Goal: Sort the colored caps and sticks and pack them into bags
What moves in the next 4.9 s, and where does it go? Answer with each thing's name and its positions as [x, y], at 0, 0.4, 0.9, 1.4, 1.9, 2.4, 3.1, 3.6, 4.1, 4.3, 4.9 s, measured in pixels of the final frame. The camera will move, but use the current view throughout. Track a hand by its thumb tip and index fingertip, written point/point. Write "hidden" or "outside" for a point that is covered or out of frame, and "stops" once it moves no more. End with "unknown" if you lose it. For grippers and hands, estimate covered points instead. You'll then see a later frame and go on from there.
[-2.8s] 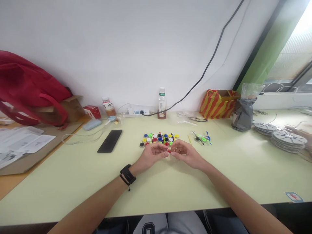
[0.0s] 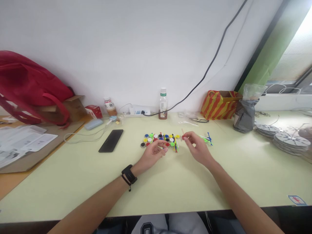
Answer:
red cap with red stick: [186, 137] [196, 140] hidden hidden hidden hidden hidden hidden [199, 141] stops
yellow cap: [177, 137] [177, 137] [177, 137] [177, 137] [177, 137] [177, 137] [177, 137] [186, 142] [176, 160] [170, 162] [169, 156]
yellow stick: [191, 141] [191, 141] [191, 139] [191, 141] [189, 140] [188, 139] [185, 139] hidden hidden hidden [180, 159]
left hand: [168, 150]/[168, 144] [168, 152]/[169, 148] [169, 153]/[170, 152] [170, 154]/[169, 154] [170, 154]/[169, 155] [170, 154]/[170, 155] [170, 155]/[170, 156] [171, 155]/[170, 157] [174, 167]/[173, 158] [174, 167]/[174, 165] [172, 163]/[172, 156]
right hand: [184, 138]/[183, 139] [198, 142]/[199, 145] [194, 142]/[194, 142] [191, 141]/[191, 142] [187, 139]/[185, 138] [185, 138]/[190, 139] [182, 139]/[186, 140] [191, 143]/[190, 146] [185, 160]/[181, 162] [178, 165]/[174, 165] [178, 155]/[173, 148]

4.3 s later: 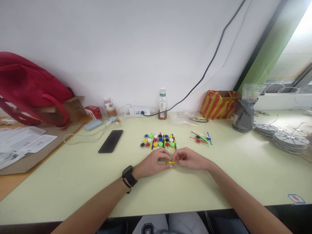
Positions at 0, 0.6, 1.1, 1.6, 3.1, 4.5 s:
yellow cap: [170, 162] [168, 156] [169, 153] [168, 154] [170, 152] [168, 151]
yellow stick: hidden [179, 159] [170, 154] [173, 153] [171, 155] [169, 155]
left hand: [174, 167]/[174, 165] [172, 163]/[172, 156] [171, 161]/[172, 151] [171, 158]/[170, 154] [169, 154]/[169, 151] [167, 151]/[168, 149]
right hand: [178, 165]/[174, 165] [177, 155]/[172, 148] [176, 152]/[178, 152] [176, 154]/[178, 153] [171, 155]/[172, 153] [175, 152]/[173, 138]

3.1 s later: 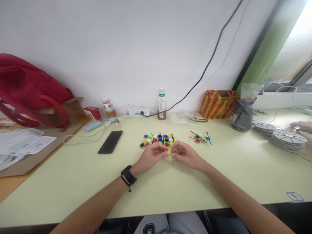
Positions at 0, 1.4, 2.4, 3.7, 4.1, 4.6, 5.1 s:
right hand: [171, 155]/[172, 153] [175, 152]/[172, 138] [174, 152]/[175, 133] [173, 153]/[181, 162] [171, 155]/[170, 153] [172, 153]/[180, 161] [171, 153]/[171, 152]

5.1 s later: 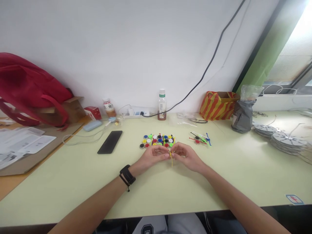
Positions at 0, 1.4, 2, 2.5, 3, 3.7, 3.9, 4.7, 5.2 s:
yellow cap: [171, 155] hidden [191, 155] stops
yellow stick: [172, 158] [189, 144] [193, 155] stops
black cap with black stick: [197, 138] [195, 147] [192, 151] stops
clear plastic bag: [186, 118] [186, 118] [186, 118] [188, 112] [174, 114] [164, 115] [164, 114] stops
left hand: [169, 156]/[170, 152] [169, 157]/[170, 157] [170, 157]/[170, 158] [170, 158]/[170, 157] [175, 114]/[174, 108] [153, 114]/[153, 113] [158, 120]/[158, 113] [155, 109]/[156, 110] [157, 115]/[156, 114]
right hand: [171, 155]/[171, 153] [190, 150]/[186, 147] [191, 125]/[191, 123] [193, 112]/[192, 110] [182, 113]/[181, 107] [177, 120]/[173, 112] [176, 114]/[179, 111] [171, 112]/[175, 115] [176, 108]/[175, 110]

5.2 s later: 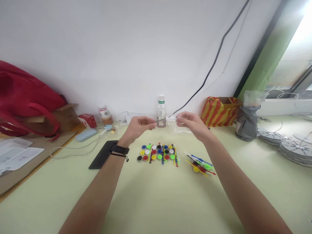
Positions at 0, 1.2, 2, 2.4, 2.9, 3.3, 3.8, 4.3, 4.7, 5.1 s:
blue cap with blue stick: [201, 161] [201, 161] [201, 161] [201, 161] [201, 161] [201, 161] [201, 161] [201, 161] [199, 156] [192, 133]
clear plastic bag: [167, 127] [164, 135] [169, 149] [172, 150] [177, 155] [173, 150] [158, 148] stops
left hand: [157, 125]/[156, 123] [161, 129]/[162, 129] [171, 167]/[185, 147] [176, 169]/[189, 150] [186, 176]/[196, 151] [183, 170]/[192, 152] [170, 149]/[177, 138] [170, 151]/[177, 139] [171, 151]/[178, 140] [169, 148]/[177, 137]
right hand: [178, 118]/[177, 119] [183, 143]/[168, 130] [173, 185]/[154, 163] [176, 184]/[156, 164] [175, 200]/[170, 179] [170, 185]/[161, 168] [189, 150]/[185, 143] [196, 162]/[193, 158] [195, 154]/[195, 153] [193, 130]/[193, 131]

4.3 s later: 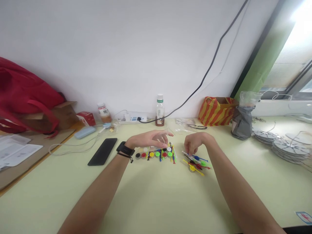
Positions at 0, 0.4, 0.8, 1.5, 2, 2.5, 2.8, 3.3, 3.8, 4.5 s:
blue cap with blue stick: [197, 158] [195, 153] [189, 131] [173, 127] [156, 145] [157, 147] [158, 146] [156, 146] [159, 149] [173, 145]
white cap with white stick: [190, 156] [190, 156] [190, 156] [190, 156] [190, 156] [190, 156] [190, 155] [189, 118] [168, 133] [170, 135]
clear plastic bag: [156, 145] [156, 145] [156, 144] [156, 143] [156, 144] [157, 144] [158, 143] [157, 144] [162, 146] [169, 140]
left hand: [167, 147]/[175, 137] [168, 148]/[175, 137] [167, 144]/[174, 135] [167, 135]/[176, 131] [167, 133]/[177, 127] [162, 129]/[174, 126] [158, 129]/[174, 122] [156, 127]/[171, 123] [166, 131]/[175, 129] [165, 123]/[176, 126]
right hand: [192, 159]/[190, 155] [191, 151]/[191, 151] [190, 128]/[190, 129] [181, 122]/[177, 122] [176, 121]/[176, 122] [187, 156]/[185, 153] [188, 157]/[182, 154] [194, 112]/[194, 113] [172, 127]/[173, 128] [175, 126]/[176, 131]

